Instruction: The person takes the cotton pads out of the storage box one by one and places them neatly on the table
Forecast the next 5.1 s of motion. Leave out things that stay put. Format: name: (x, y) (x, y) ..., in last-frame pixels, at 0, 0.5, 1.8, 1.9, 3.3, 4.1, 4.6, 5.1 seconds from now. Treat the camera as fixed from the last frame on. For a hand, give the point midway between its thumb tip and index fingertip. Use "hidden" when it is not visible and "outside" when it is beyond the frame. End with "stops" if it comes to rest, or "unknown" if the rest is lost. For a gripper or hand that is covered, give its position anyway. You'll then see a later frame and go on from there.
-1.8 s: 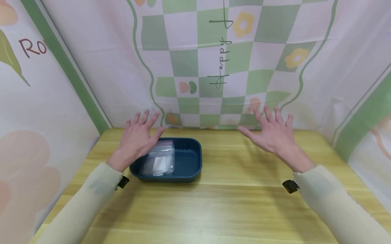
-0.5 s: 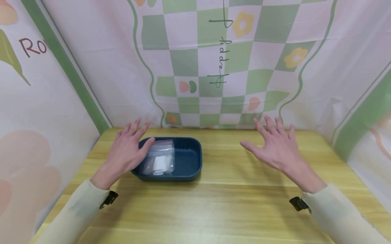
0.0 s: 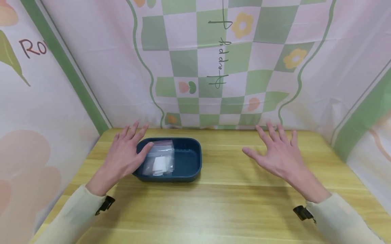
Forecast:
dark blue plastic storage box: (167, 160) (167, 160) (167, 160) (166, 160) (178, 160) stops
left hand: (158, 134) (154, 140) (142, 163) (142, 163) (155, 164) stops
right hand: (260, 137) (259, 146) (254, 184) (253, 185) (237, 174) (202, 150) (191, 155) (187, 154)

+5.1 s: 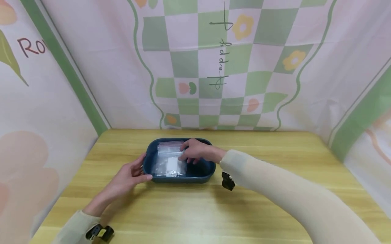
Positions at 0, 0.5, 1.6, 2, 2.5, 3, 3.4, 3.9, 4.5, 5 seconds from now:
cotton pad in clear zip bag: (171, 160) (170, 158) (169, 159) (170, 158) (171, 159) (172, 159) (179, 155) (196, 149) (217, 139) (231, 141)
right hand: (187, 155) (181, 152) (177, 154) (179, 154) (179, 154) (179, 151) (184, 144) (197, 137) (224, 128) (240, 130)

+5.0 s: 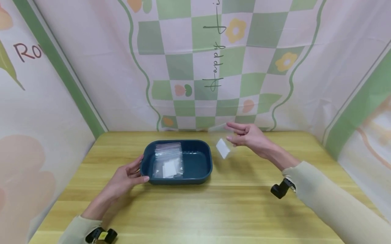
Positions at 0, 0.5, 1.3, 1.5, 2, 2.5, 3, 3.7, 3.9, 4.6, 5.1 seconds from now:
cotton pad in clear zip bag: (222, 142) (228, 150) (229, 156) (230, 156) (231, 156) (230, 155) (230, 155) (230, 156) (229, 155) (222, 149) (222, 149)
right hand: (235, 131) (242, 139) (243, 147) (244, 148) (244, 149) (243, 149) (243, 149) (244, 150) (244, 150) (236, 143) (209, 140)

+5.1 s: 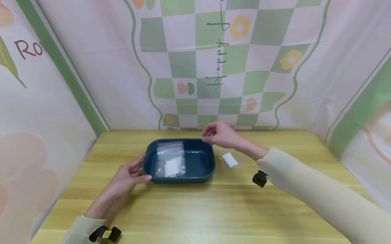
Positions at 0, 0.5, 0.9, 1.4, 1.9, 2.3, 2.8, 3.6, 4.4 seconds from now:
cotton pad in clear zip bag: (171, 161) (171, 161) (171, 161) (171, 160) (169, 161) (167, 161) (164, 160) (166, 159) (178, 152)
right hand: (212, 139) (192, 150) (190, 155) (190, 157) (184, 155) (178, 153) (172, 156) (177, 156) (189, 147)

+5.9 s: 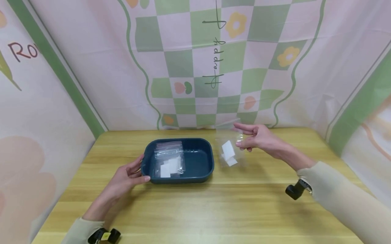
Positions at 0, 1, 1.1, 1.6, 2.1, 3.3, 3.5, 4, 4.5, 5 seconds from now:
cotton pad in clear zip bag: (230, 142) (248, 147) (248, 147) (253, 152) (256, 151) (255, 151) (256, 151) (254, 151) stops
right hand: (242, 134) (261, 140) (262, 141) (266, 146) (268, 147) (268, 148) (268, 148) (266, 148) (266, 149) (267, 141)

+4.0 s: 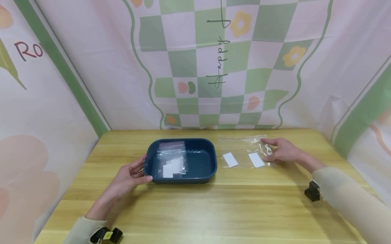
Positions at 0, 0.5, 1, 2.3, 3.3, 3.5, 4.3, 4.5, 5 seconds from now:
right hand: (270, 149) (270, 150) (271, 142) (196, 148) (190, 156) (190, 156) (178, 157) (176, 156) (175, 157)

